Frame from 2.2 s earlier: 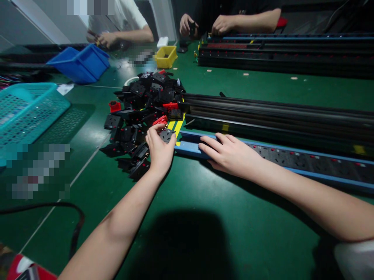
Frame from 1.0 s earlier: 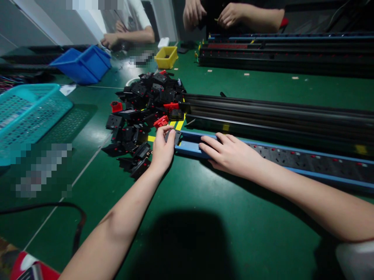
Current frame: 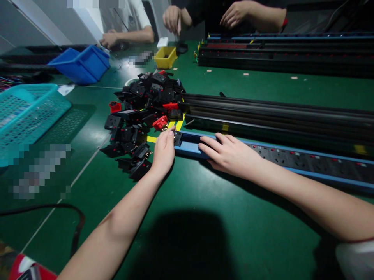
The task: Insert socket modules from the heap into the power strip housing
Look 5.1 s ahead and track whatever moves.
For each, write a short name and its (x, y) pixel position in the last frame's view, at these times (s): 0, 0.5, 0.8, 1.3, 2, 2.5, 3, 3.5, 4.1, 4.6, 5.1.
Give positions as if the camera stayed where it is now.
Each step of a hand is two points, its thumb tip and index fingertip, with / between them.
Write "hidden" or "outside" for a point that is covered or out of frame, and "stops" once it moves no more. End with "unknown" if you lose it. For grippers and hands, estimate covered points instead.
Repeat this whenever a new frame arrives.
black socket module: (176, 138) (178, 139) (178, 139) (180, 139) (185, 140) (185, 140) (185, 140) (198, 143) stops
left hand: (171, 131)/(176, 128) (178, 135)/(177, 128) (180, 136)/(178, 128) (179, 135)/(178, 127) (182, 139)/(178, 141) (183, 138)/(176, 144) (184, 138)/(176, 143) (193, 143)/(188, 146) (201, 157)/(192, 138) (202, 159)/(191, 138) (201, 158)/(189, 142)
right hand: (210, 158)/(200, 146) (211, 157)/(208, 133) (211, 157)/(208, 133) unknown

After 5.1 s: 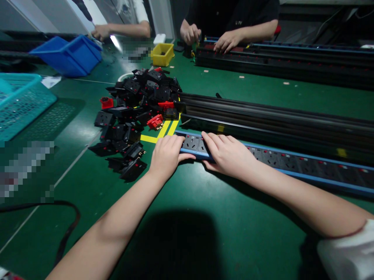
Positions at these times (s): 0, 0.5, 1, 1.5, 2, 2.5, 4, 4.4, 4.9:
black socket module: (134, 151) (134, 151) (134, 151) (134, 151) (134, 151) (142, 146) (154, 143) (156, 144) (159, 143)
left hand: (196, 158)/(185, 142) (196, 155)/(190, 143) (161, 131)/(169, 134) (165, 133)/(169, 137) (166, 141)/(162, 133) (167, 142)/(166, 130) (128, 132)/(135, 135) (132, 129)/(139, 134) (140, 126)/(146, 130)
right hand: (206, 158)/(203, 133) (206, 158)/(200, 134) (208, 159)/(188, 146) (206, 159)/(192, 148) (206, 158)/(198, 149) stops

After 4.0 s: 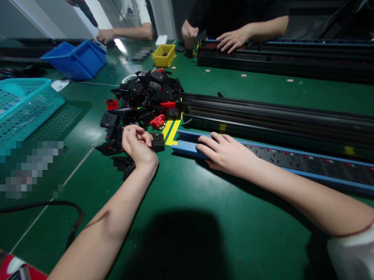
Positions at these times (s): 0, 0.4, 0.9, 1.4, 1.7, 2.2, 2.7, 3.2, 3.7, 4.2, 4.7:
black socket module: (157, 142) (159, 143) (161, 141) (170, 137) (169, 137) (164, 134) (158, 129) (161, 134) (166, 137) (170, 138) (171, 138)
left hand: (132, 132)/(139, 134) (136, 129)/(142, 133) (143, 126)/(149, 130) (166, 134)/(158, 129) (174, 133)/(165, 135) (166, 135)/(156, 133) (159, 125)/(153, 121) (154, 124)/(162, 126) (161, 126)/(168, 132) (166, 127)/(171, 133) (166, 126)/(173, 130)

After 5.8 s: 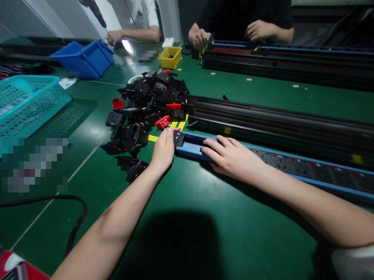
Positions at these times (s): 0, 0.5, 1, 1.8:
black socket module: (178, 139) (181, 139) (181, 139) (186, 141)
left hand: (170, 128)/(180, 130) (177, 133)/(181, 129) (181, 136)/(182, 128) (189, 140)/(181, 138)
right hand: (213, 161)/(204, 150) (213, 160)/(206, 138) (213, 159)/(209, 135) (213, 160)/(209, 135)

